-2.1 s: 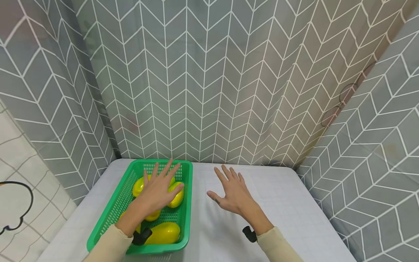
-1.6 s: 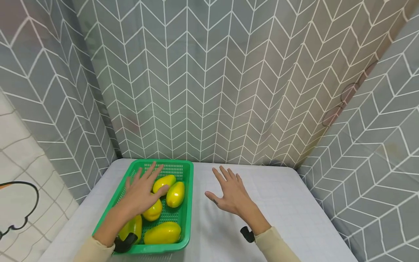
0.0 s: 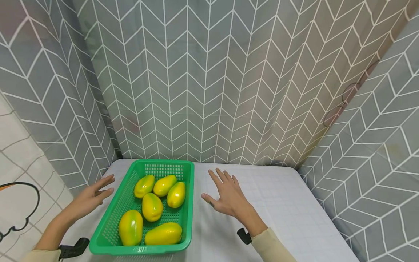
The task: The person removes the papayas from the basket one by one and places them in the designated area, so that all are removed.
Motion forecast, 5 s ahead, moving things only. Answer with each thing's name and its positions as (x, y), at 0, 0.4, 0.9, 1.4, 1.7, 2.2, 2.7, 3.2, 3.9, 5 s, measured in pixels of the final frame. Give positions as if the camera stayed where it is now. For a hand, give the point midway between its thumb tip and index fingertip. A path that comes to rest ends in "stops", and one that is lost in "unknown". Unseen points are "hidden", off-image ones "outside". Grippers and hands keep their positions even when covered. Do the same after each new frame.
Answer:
green plastic basket: (151, 205) (151, 205) (151, 205) (151, 205) (151, 205) (152, 205) (162, 205) (169, 206) stops
left hand: (109, 184) (113, 188) (118, 188) (118, 187) (118, 187) (118, 188) (127, 188) (134, 189) stops

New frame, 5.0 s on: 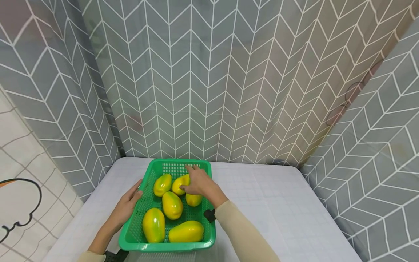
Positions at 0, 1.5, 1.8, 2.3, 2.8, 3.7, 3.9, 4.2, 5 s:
yellow-green papaya: (194, 196) (194, 196) (193, 195) (193, 195) (194, 195) (195, 188) (195, 184) (196, 181) (216, 175)
right hand: (181, 177) (184, 193) (185, 199) (185, 196) (185, 195) (187, 184) (187, 181) (187, 179) (209, 175)

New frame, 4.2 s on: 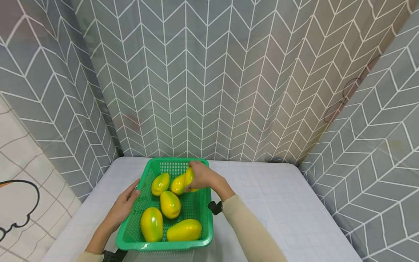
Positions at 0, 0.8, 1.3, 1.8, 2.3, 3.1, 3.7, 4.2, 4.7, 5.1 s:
yellow-green papaya: (192, 180) (213, 174) (222, 182) (225, 187) stops
right hand: (184, 178) (207, 174) (217, 183) (220, 187) (221, 190) (220, 190) (218, 186) (205, 175) (186, 179) (177, 185)

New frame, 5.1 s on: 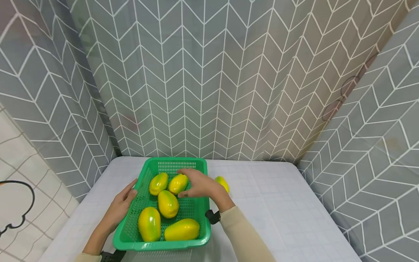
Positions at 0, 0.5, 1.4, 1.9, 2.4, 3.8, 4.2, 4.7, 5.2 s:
long yellow papaya: (182, 230) (182, 230) (182, 230) (182, 230) (181, 231) (182, 225) (183, 214) (186, 199) (194, 186)
right hand: (175, 185) (168, 202) (172, 216) (176, 228) (174, 235) (173, 227) (175, 214) (180, 197) (188, 183)

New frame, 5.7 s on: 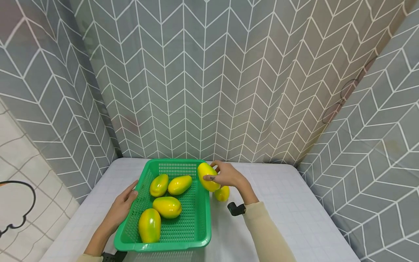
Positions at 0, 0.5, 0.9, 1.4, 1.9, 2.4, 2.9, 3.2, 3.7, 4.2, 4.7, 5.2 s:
long yellow papaya: (209, 177) (224, 172) (231, 175) (237, 181) (238, 187) stops
right hand: (205, 174) (221, 170) (230, 173) (236, 178) (237, 185) (237, 188) (237, 188) (237, 187) (237, 185) (235, 177) (219, 170) (202, 176)

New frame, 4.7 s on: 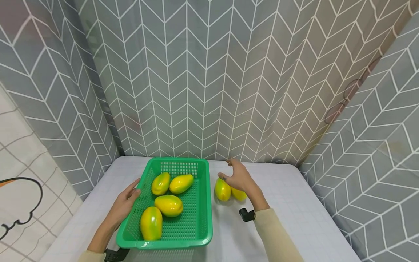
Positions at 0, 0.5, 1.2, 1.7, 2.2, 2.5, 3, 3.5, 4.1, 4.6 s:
right hand: (221, 169) (203, 175) (184, 176) (175, 179) (167, 187) (164, 191) (163, 198) (162, 204) stops

